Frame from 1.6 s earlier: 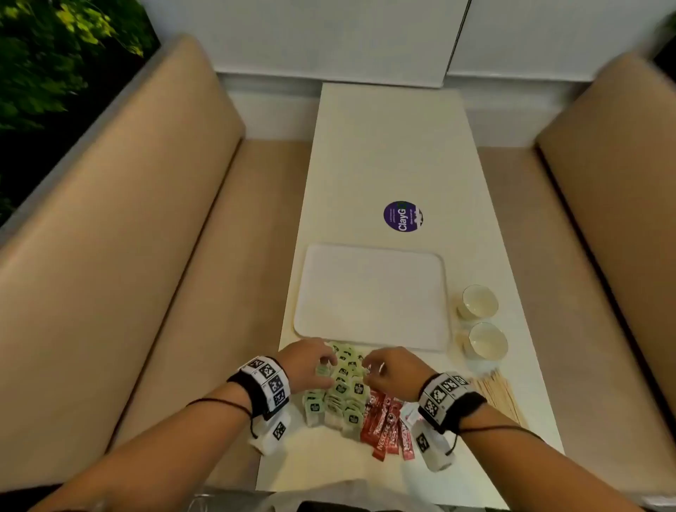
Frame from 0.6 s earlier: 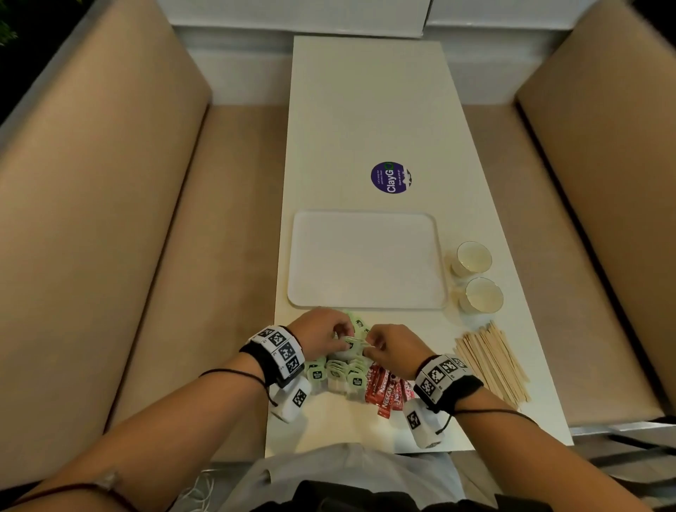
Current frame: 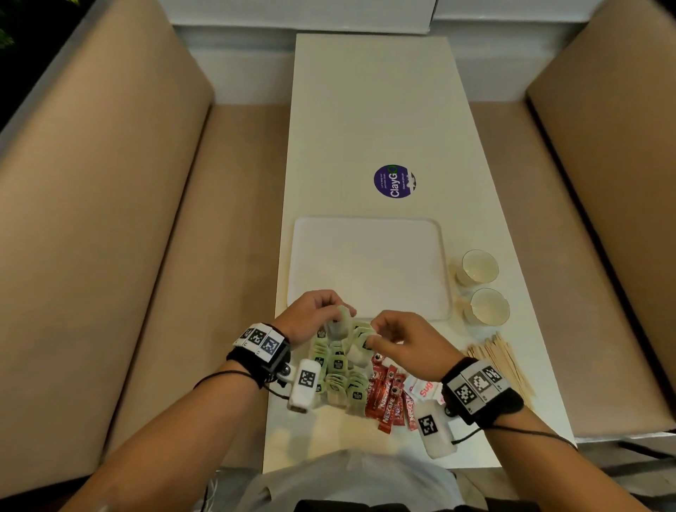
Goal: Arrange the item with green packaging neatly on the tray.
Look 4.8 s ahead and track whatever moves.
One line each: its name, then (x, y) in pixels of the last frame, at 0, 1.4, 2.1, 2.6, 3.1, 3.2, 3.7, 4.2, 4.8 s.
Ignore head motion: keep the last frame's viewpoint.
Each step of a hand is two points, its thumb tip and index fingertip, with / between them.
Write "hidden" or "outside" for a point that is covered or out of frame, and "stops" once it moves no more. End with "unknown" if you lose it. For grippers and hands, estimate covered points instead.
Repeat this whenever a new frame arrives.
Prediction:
green tea bag packet: hidden (330, 286) (319, 233) (312, 229) (307, 230) (307, 226) (301, 212) stops
green tea bag packet: hidden hidden hidden hidden hidden hidden hidden (284, 242) (305, 229)
bunch of green tea bag packets: (338, 324) (308, 291) (274, 246) (282, 253) (277, 259) (277, 257) (276, 251) (280, 244) (285, 229)
left hand: (340, 314)/(342, 316) (327, 294)/(324, 293) (285, 249)/(283, 255) (289, 258)/(279, 265) (286, 263)/(277, 274) (287, 261)/(277, 272) (290, 253)/(282, 263) (281, 251)/(294, 240) (299, 233)/(301, 228)
right hand: (366, 339)/(373, 341) (335, 300)/(337, 306) (324, 244)/(328, 249) (319, 237)/(322, 242) (315, 238)/(317, 243) (315, 235)/(317, 239) (309, 219)/(306, 222) (307, 219)/(313, 233) (311, 235)/(312, 239)

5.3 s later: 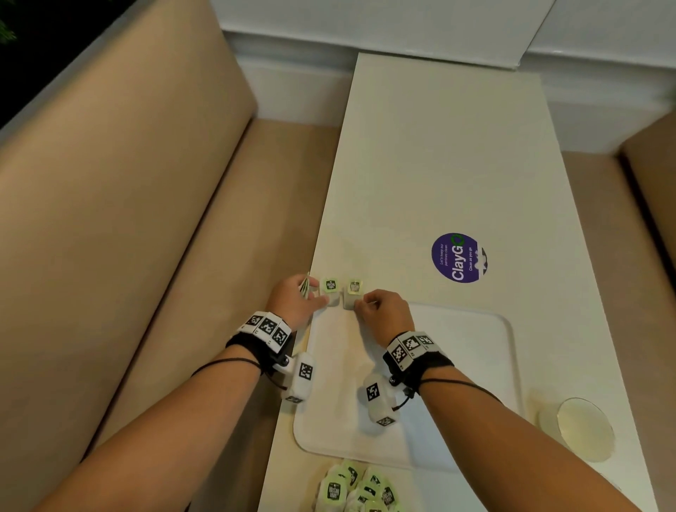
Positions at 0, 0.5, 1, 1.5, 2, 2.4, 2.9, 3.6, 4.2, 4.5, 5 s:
green tea bag packet: hidden hidden hidden (332, 311) (377, 297) (371, 294) stops
green tea bag packet: hidden hidden hidden hidden hidden hidden hidden (330, 313) (327, 299) (326, 297) (328, 292)
bunch of green tea bag packets: (306, 286) (312, 288) (300, 290) (308, 312) (312, 311) (315, 305) (318, 309) (312, 310) (297, 306) hidden hidden
left hand: (327, 298)/(318, 288) (327, 298)/(323, 282) (306, 305)/(311, 306) (330, 321)/(333, 317) (328, 322)/(327, 313) (321, 317)/(329, 309) (321, 326)/(335, 316) (329, 319)/(330, 312) (297, 314)/(312, 311) (301, 311)/(311, 314) (316, 314)/(320, 305)
right hand: (359, 300)/(360, 301) (353, 297)/(361, 314) (357, 303)/(368, 329) (339, 325)/(339, 331) (379, 307)/(380, 317) (375, 304)/(376, 309) (368, 300)/(385, 313) (338, 324)/(341, 332) (334, 310)/(335, 324) (333, 307)/(336, 325) (322, 317)/(324, 332)

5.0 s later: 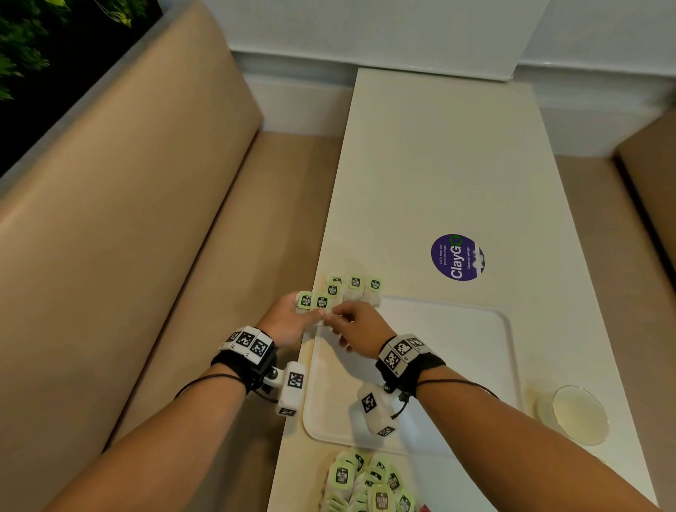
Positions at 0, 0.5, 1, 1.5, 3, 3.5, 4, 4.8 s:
green tea bag packet: (322, 305) (351, 296) stops
green tea bag packet: (305, 302) (316, 303) (317, 303) (336, 300) (371, 296) (372, 294) (373, 295) (372, 301)
left hand: (323, 310)/(326, 302) (329, 307)/(329, 311) (327, 306)/(331, 310) (340, 312)/(336, 302) (330, 310)/(342, 310) (340, 311)/(344, 306) (334, 311)/(342, 308) (346, 455)/(343, 436)
right hand: (328, 313)/(331, 327) (359, 308)/(361, 323) (360, 304)/(358, 320) (343, 310)/(345, 316) (381, 300)/(377, 303) (372, 303)/(374, 306) (370, 304)/(380, 318) (379, 456)/(376, 441)

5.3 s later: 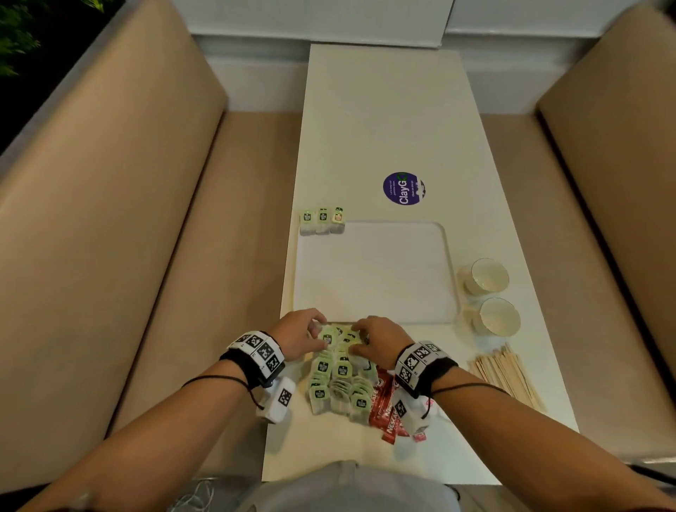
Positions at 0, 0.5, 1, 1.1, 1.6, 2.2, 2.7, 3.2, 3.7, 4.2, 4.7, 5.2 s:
green tea bag packet: hidden hidden hidden hidden hidden hidden (333, 308) (326, 287) (320, 253) (307, 225) (305, 221) (306, 218)
bunch of green tea bag packets: hidden hidden (329, 324) (331, 328) (318, 321) (314, 318) (311, 305) (304, 288) (291, 259) (292, 245) (293, 245) (287, 239)
left hand: (327, 344)/(325, 324) (329, 342)/(325, 341) (328, 317)/(329, 323) (331, 326)/(332, 327) (327, 333)/(336, 327) (328, 330)/(329, 326) (331, 315)/(324, 319) (321, 292)/(316, 297) (307, 263)/(302, 258) (294, 249)/(302, 243) (296, 246)/(303, 244) (303, 240)/(302, 244)
right hand: (348, 347)/(351, 326) (354, 342)/(356, 335) (350, 331)/(352, 331) (344, 324)/(346, 326) (341, 321)/(342, 317) (346, 328)/(347, 328) (334, 300)/(333, 298) (330, 290)/(331, 292) (326, 264)/(331, 272) (312, 235)/(312, 240) (311, 231)/(312, 243) (311, 242)/(306, 248)

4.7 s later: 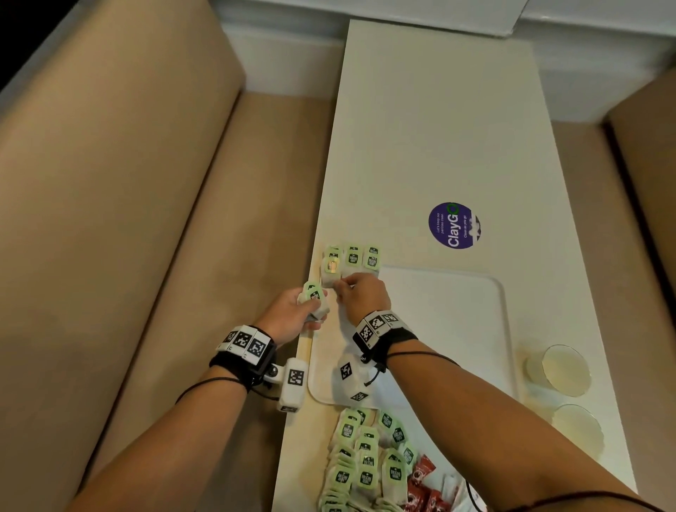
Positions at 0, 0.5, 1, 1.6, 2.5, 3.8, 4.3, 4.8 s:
green tea bag packet: hidden (323, 295) (351, 274) stops
green tea bag packet: hidden hidden hidden hidden (347, 286) (372, 271) stops
green tea bag packet: hidden hidden hidden hidden (328, 287) (346, 298) (347, 293) (335, 285)
bunch of green tea bag packets: (314, 298) (308, 291) (311, 285) (314, 273) hidden hidden hidden hidden
left hand: (317, 300)/(326, 297) (327, 295)/(325, 298) (325, 292)/(321, 290) (326, 281)/(320, 279) (346, 292)/(344, 281) (350, 302)/(364, 295) (346, 299)/(350, 295) (327, 293)/(314, 293)
right hand: (337, 280)/(338, 294) (337, 299)/(329, 304) (363, 281)/(361, 296) (360, 276)/(361, 282) (353, 288)/(354, 285) (370, 279)/(385, 281) (355, 291)/(356, 296) (341, 295)/(341, 309)

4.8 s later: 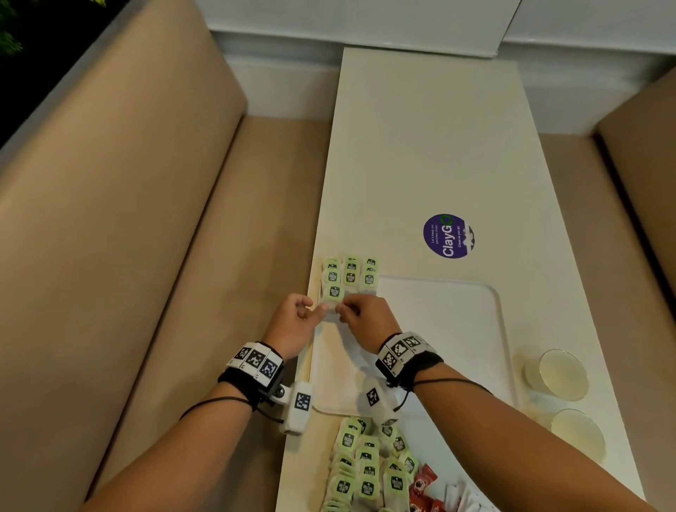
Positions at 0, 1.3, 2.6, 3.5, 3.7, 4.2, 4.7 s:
bunch of green tea bag packets: hidden hidden (355, 431) (365, 434) (357, 423) (346, 415) (340, 408)
left hand: (326, 303)/(313, 304) (347, 444)/(341, 422) (358, 422)/(360, 430) (378, 447)/(381, 425) (371, 435)/(369, 412) (362, 429)/(360, 406) (356, 420)/(356, 401)
right hand: (340, 305)/(340, 319) (375, 425)/(375, 428) (395, 457)/(390, 455) (388, 430)/(383, 418) (381, 443)/(383, 426) (377, 440)/(381, 452) (372, 423)/(373, 433)

